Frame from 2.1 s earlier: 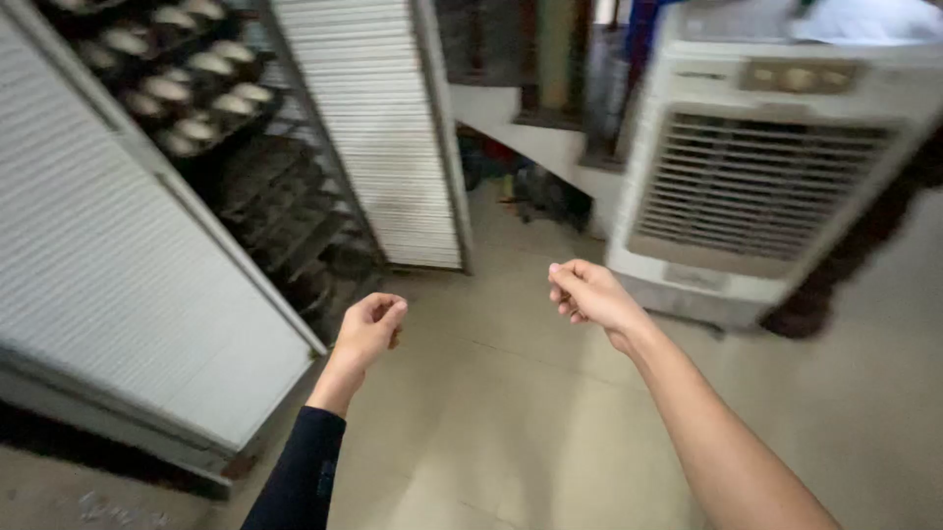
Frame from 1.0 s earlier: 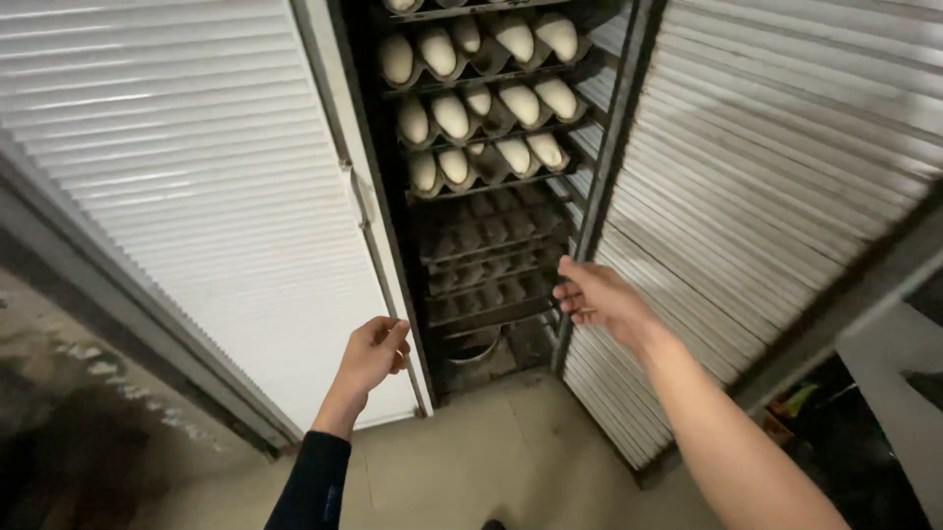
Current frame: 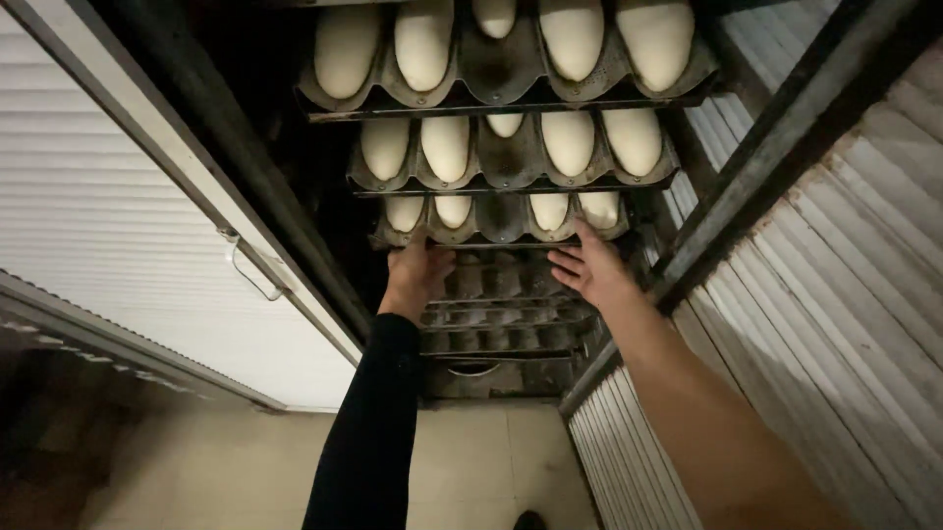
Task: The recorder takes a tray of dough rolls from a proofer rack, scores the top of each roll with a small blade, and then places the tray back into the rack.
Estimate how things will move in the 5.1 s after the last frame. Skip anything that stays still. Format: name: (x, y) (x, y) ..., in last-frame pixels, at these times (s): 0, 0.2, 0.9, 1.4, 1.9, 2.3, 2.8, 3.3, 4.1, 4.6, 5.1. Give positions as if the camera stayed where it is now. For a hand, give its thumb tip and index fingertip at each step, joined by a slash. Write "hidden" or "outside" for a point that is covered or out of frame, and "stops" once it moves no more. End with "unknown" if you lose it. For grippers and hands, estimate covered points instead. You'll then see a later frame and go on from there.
perforated metal tray of dough rolls: (501, 211) (498, 214) (500, 248) (480, 392) (488, 364) (498, 397) (493, 429) outside outside outside outside
left hand: (423, 226)/(438, 239) (429, 221)/(428, 227) (411, 321)/(422, 336) (354, 509)/(368, 494) (255, 414)/(309, 416) (298, 409)/(329, 432) (268, 466)/(313, 474) outside outside unknown
right hand: (576, 220)/(571, 227) (573, 223)/(576, 226) (595, 327)/(592, 311) (772, 480)/(711, 457) (702, 447)/(655, 467) (715, 498)/(668, 475) (744, 528)/(694, 515) outside outside outside outside

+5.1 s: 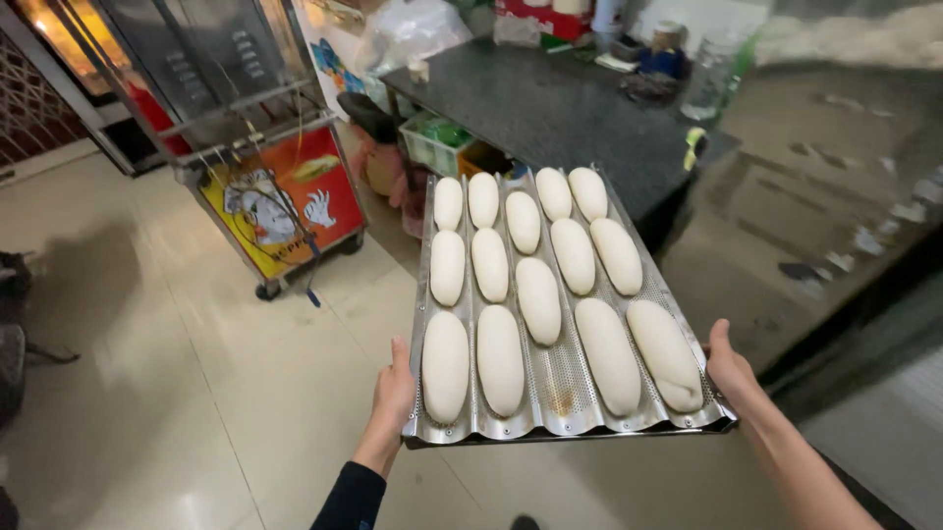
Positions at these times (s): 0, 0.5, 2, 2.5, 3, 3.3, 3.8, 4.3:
perforated metal tray of dough rolls: (536, 291) (501, 223) (589, 142) (586, 134) (589, 99) stops
small razor blade: hidden hidden (449, 107) (449, 107) (449, 107) (449, 107) (449, 107) (489, 101)
left hand: (397, 340)/(417, 376) (376, 230)/(393, 264) (498, 114)/(496, 144) (495, 110)/(495, 131) (481, 125)/(482, 141) (462, 116)/(463, 126) (476, 93)/(474, 102) (486, 89)/(487, 95)
right hand: (719, 319)/(689, 350) (641, 243)/(627, 275) (658, 187)/(639, 213) (645, 179)/(623, 200) (646, 155)/(637, 179) (639, 86)/(633, 103) (626, 36)/(620, 50) (620, 34)/(615, 48)

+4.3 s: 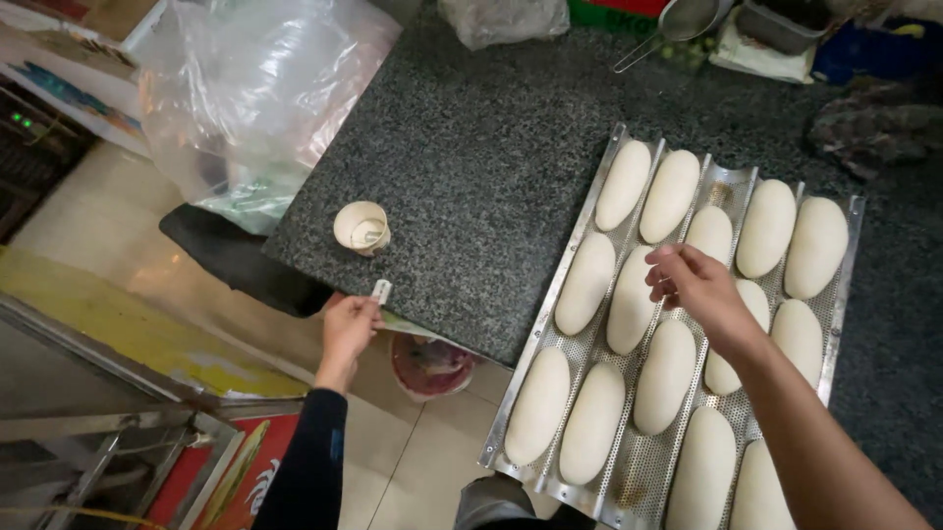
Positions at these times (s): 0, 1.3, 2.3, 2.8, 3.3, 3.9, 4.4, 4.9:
small razor blade: (382, 291) (597, 341) (552, 130) hidden hidden (578, 135) (587, 154) (597, 173)
left hand: (374, 299)/(378, 304) (586, 357)/(578, 356) (549, 131)/(542, 134) (554, 130)/(547, 131) (532, 192)/(526, 193) (576, 139)/(568, 139) (580, 152)/(574, 152) (577, 213)/(570, 215)
right hand: (665, 247)/(647, 262) (614, 350)/(606, 350) (656, 187)/(642, 200) (657, 190)/(641, 204) (666, 188)/(650, 203) (696, 188)/(679, 199) (710, 208)/(690, 220) (747, 262)/(755, 256)

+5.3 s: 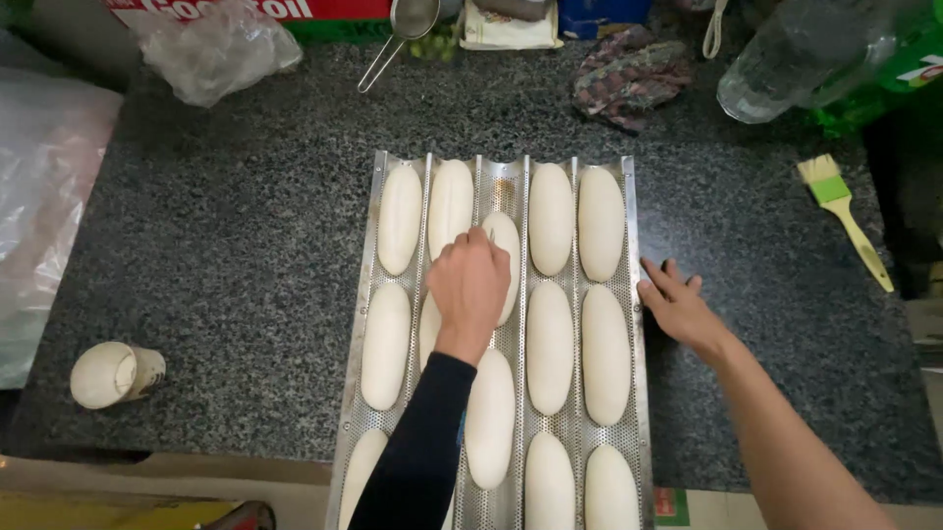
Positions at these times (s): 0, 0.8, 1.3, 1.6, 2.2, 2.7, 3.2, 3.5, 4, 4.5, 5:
small razor blade: (491, 234) (507, 326) (535, 186) (547, 186) (573, 186) (595, 186) (561, 238) (538, 274) (494, 343) (399, 391) (420, 333)
left hand: (488, 246)/(482, 251) (507, 347)/(500, 345) (533, 193)/(525, 196) (548, 166)/(539, 169) (544, 272)/(542, 279) (593, 195)/(581, 197) (603, 177)/(597, 183) (612, 280)/(601, 285) (488, 355)/(477, 368) (396, 405)/(387, 413) (416, 341)/(408, 345)
right hand: (642, 284)/(646, 262) (641, 288)/(640, 275) (637, 288)/(637, 269) (635, 284)/(636, 265) (629, 285)/(628, 266) (626, 285)/(624, 267) (630, 282)/(625, 264) (627, 285)/(622, 266) (633, 265)/(633, 248) (634, 275)/(629, 267) (589, 323)/(578, 321)

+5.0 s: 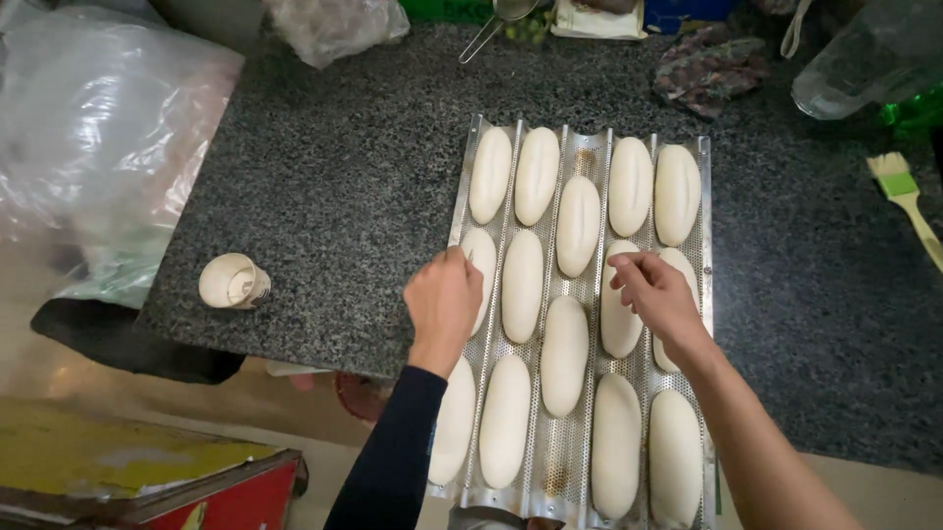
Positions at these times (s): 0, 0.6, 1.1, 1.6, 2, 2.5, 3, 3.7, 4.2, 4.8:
small razor blade: (470, 256) hidden hidden hidden hidden (528, 337) (544, 347) (569, 361) (587, 324) (605, 285)
left hand: (467, 262)/(459, 266) (478, 264)/(471, 265) (496, 312)/(487, 316) (508, 244)/(501, 242) (494, 325)/(490, 324) (527, 348)/(519, 353) (550, 328)/(544, 326) (566, 373)/(557, 378) (594, 311)/(583, 313) (602, 294)/(592, 298)
right hand: (617, 261)/(608, 264) (626, 272)/(616, 272) (629, 268)/(615, 269) (648, 269)/(635, 273) (658, 273)/(643, 275) (699, 316)/(709, 298) (694, 336)/(697, 305) (689, 332)/(693, 302) (691, 324)/(697, 298) (683, 330)/(682, 309)

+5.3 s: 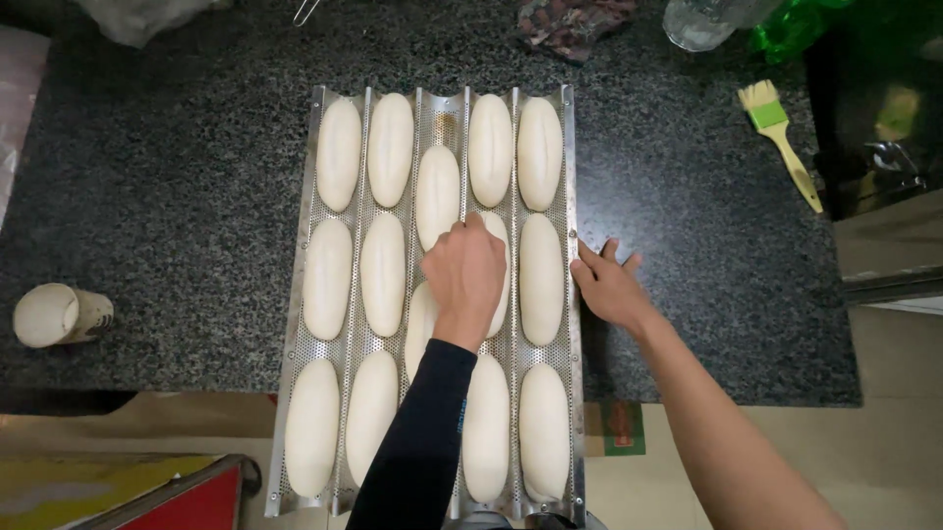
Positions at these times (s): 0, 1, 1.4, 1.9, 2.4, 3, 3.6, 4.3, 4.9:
small razor blade: hidden hidden hidden (526, 340) (388, 442) (294, 462) (324, 464) (360, 467) hidden
left hand: (484, 235)/(477, 238) (547, 242)/(539, 246) (551, 259)/(540, 264) (522, 356)/(515, 364) (388, 461)/(378, 466) (292, 476)/(282, 483) (323, 420)/(313, 419) (356, 481)/(348, 488) (373, 396)/(367, 398)
right hand: (574, 264)/(576, 239) (573, 260)/(573, 234) (570, 256)/(574, 231) (566, 250)/(576, 230) (569, 275)/(564, 279) (474, 363)/(468, 367) (478, 374)/(471, 380) (472, 381)/(465, 384) (483, 386)/(475, 392)

